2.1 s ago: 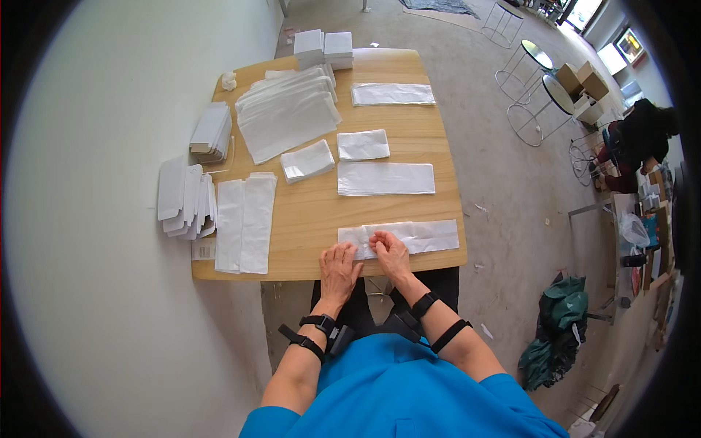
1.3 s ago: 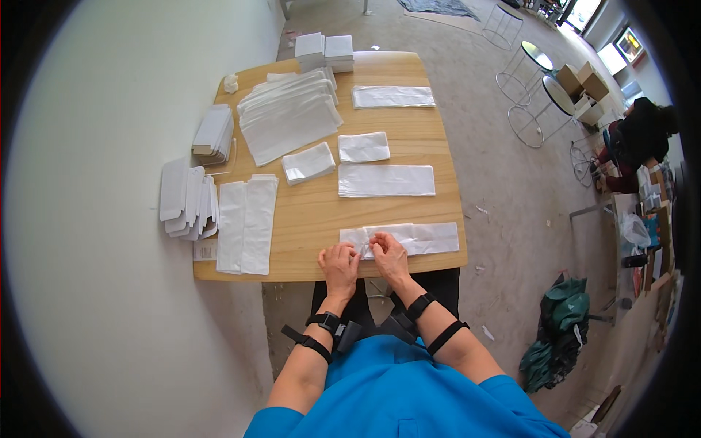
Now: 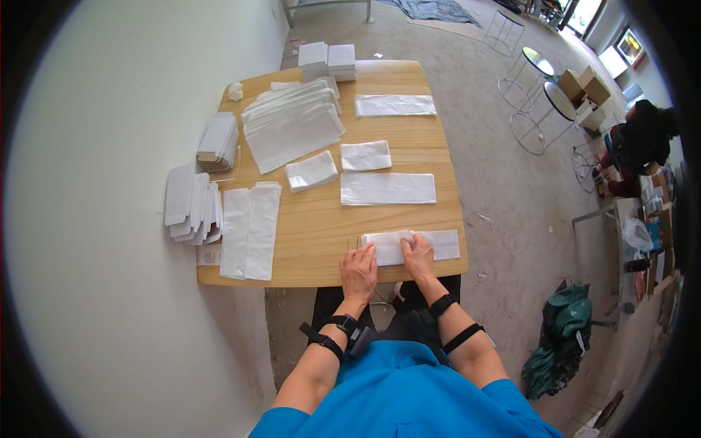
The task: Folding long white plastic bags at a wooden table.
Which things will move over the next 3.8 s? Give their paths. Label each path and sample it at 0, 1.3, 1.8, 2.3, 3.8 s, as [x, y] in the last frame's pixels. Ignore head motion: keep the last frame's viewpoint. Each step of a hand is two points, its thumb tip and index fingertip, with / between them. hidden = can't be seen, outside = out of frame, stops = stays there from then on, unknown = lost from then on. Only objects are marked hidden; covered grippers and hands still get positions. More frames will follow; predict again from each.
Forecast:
long white plastic bag: [403, 245] [407, 246] [403, 247] [403, 245] [439, 238]
left hand: [375, 259]/[374, 247] [373, 272]/[370, 225] [363, 252]/[356, 252] [371, 248]/[367, 246] [327, 188]/[329, 192]
right hand: [403, 238]/[409, 243] [403, 264]/[395, 227] [418, 246]/[420, 242] [408, 242]/[415, 237] [372, 196]/[379, 194]

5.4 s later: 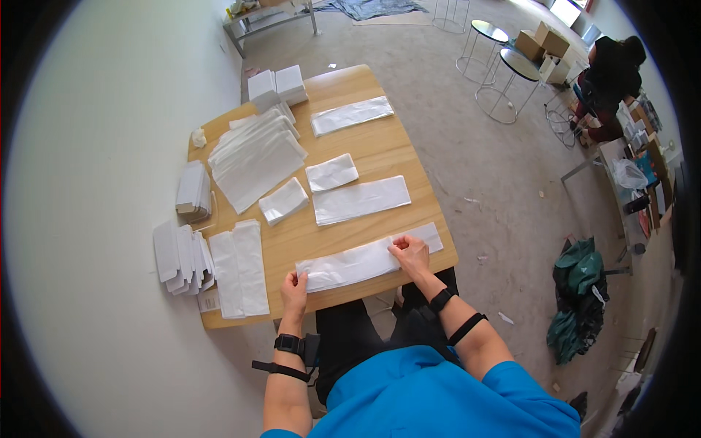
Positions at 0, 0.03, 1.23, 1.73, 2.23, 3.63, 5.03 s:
left hand: [303, 272]/[304, 274] [304, 271]/[305, 273] [380, 259]/[379, 257] [384, 255]/[382, 259] [380, 255]/[378, 258] [379, 261]/[377, 262] [384, 267]/[384, 264]
right hand: [390, 247]/[395, 246] [390, 247]/[395, 245] [393, 245]/[400, 254] [387, 259]/[391, 260] [396, 258]/[399, 264] [391, 260]/[396, 256] [395, 269]/[402, 267]

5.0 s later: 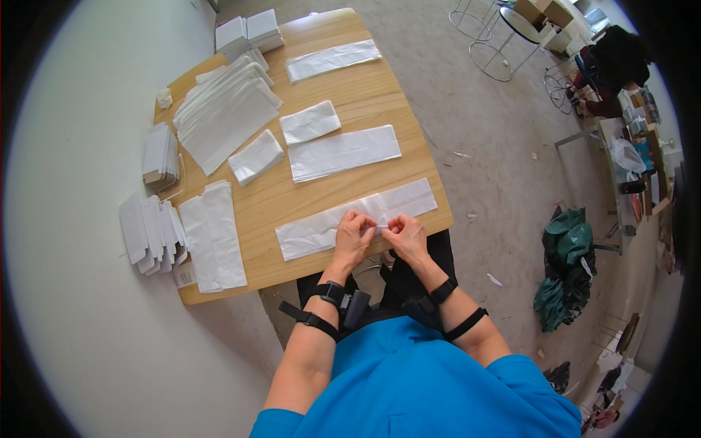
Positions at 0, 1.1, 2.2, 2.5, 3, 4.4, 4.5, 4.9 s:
long white plastic bag: [409, 199] [409, 199] [407, 200] [406, 201] [416, 198] [372, 207] [367, 209] [361, 217]
long white plastic bag: [330, 228] [329, 227] [318, 230] [318, 229] [315, 230] [296, 232] stops
left hand: [373, 227]/[372, 223] [363, 222]/[361, 222] [343, 260]/[316, 227] [349, 259]/[330, 221] [369, 237]/[359, 187] [354, 210]/[340, 201] [347, 216]/[331, 206] [337, 217]/[321, 208]
right hand: [384, 229]/[392, 227] [393, 216]/[388, 208] [423, 205]/[423, 202] [421, 208]/[425, 199] [384, 235]/[368, 191] [366, 225]/[367, 214] [356, 233]/[360, 223] [388, 208]/[392, 211]

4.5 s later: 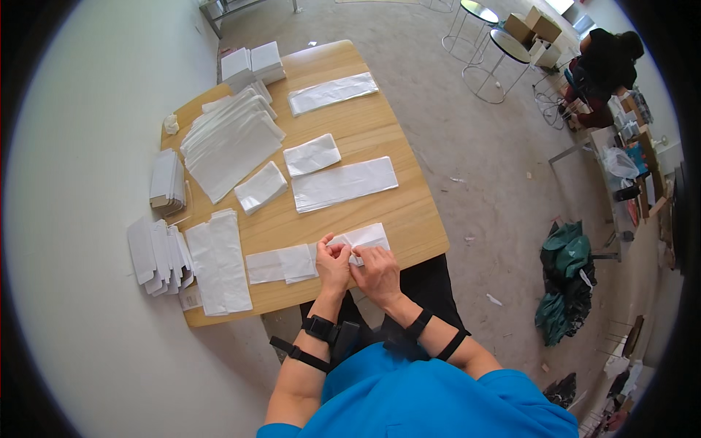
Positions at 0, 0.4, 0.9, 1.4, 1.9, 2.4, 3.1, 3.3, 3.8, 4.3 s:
long white plastic bag: [367, 238] [361, 245] [362, 246] [358, 246] [358, 247] [356, 247] [356, 247] [356, 247] [356, 247] hidden
long white plastic bag: [306, 260] [306, 260] [306, 260] [306, 260] [306, 260] [306, 260] [296, 259] [299, 259] [301, 259] [357, 245]
left hand: [348, 244]/[333, 234] [338, 245]/[323, 236] [339, 246]/[325, 239] [337, 247]/[320, 240] [335, 251]/[323, 241] [289, 256]/[276, 252] [270, 275]/[269, 280] [264, 279]/[264, 284] [337, 279]/[332, 274] [346, 277]/[321, 245]
right hand: [357, 260]/[360, 251] [387, 236]/[391, 239] [382, 237]/[389, 240] [383, 236]/[390, 239] [382, 236]/[389, 240] [397, 230]/[403, 237] [360, 272]/[365, 275] [344, 280]/[348, 282] [319, 259]/[324, 260] [396, 228]/[397, 227]

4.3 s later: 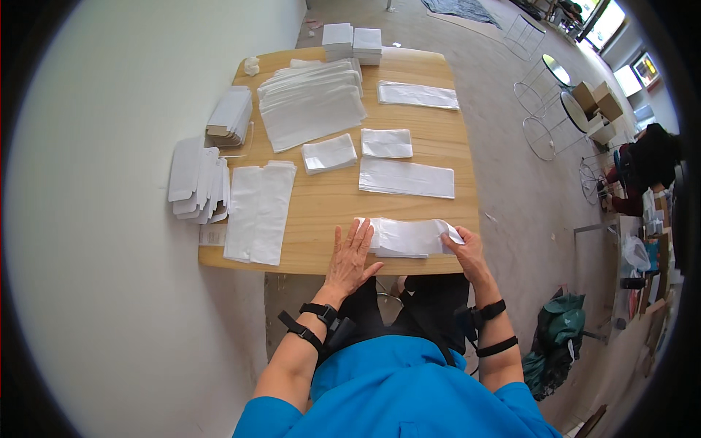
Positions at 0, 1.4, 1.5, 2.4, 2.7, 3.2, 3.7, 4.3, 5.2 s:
long white plastic bag: [407, 235] [414, 239] [415, 239] [417, 239] [418, 238] [417, 237] [424, 234] [417, 238] [426, 237]
left hand: [381, 264]/[371, 226] [367, 267]/[372, 246] [367, 268]/[372, 246] [369, 252]/[366, 246] [381, 255]/[371, 247] [359, 243]/[355, 245] [403, 258]/[399, 254] [381, 251]/[384, 237] [363, 242]/[361, 229]
right hand: [443, 234]/[442, 234] [459, 239]/[466, 232] [459, 240]/[467, 232] [393, 241]/[391, 235] [393, 241]/[391, 235] [393, 242]/[390, 234] [401, 237]/[405, 246] [419, 234]/[422, 240] [424, 198]/[425, 198]

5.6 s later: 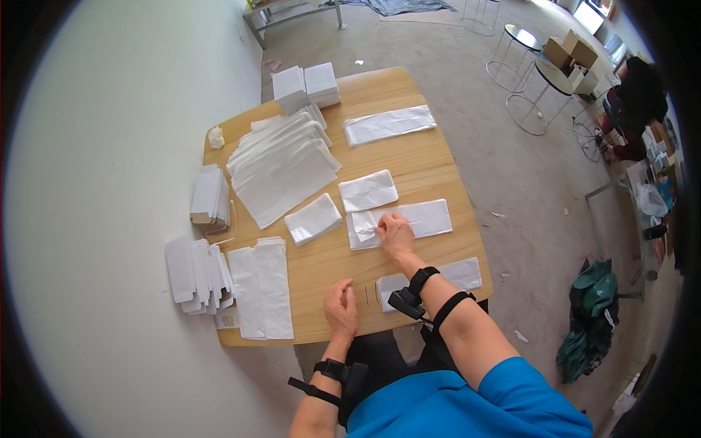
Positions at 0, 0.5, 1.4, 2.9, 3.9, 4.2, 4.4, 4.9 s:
long white plastic bag: [399, 222] [400, 221] [380, 301] [380, 292] stops
left hand: [350, 290]/[349, 282] [358, 218]/[352, 225] [328, 303]/[330, 304] [417, 297]/[418, 290] [417, 290]/[414, 289] [414, 290]/[410, 290] stops
right hand: [375, 231]/[382, 226] [378, 232]/[385, 235] [432, 289]/[433, 286] [434, 285]/[437, 282] [432, 292]/[437, 285] [433, 292]/[440, 278] [426, 286]/[434, 267] [445, 265]/[460, 251]

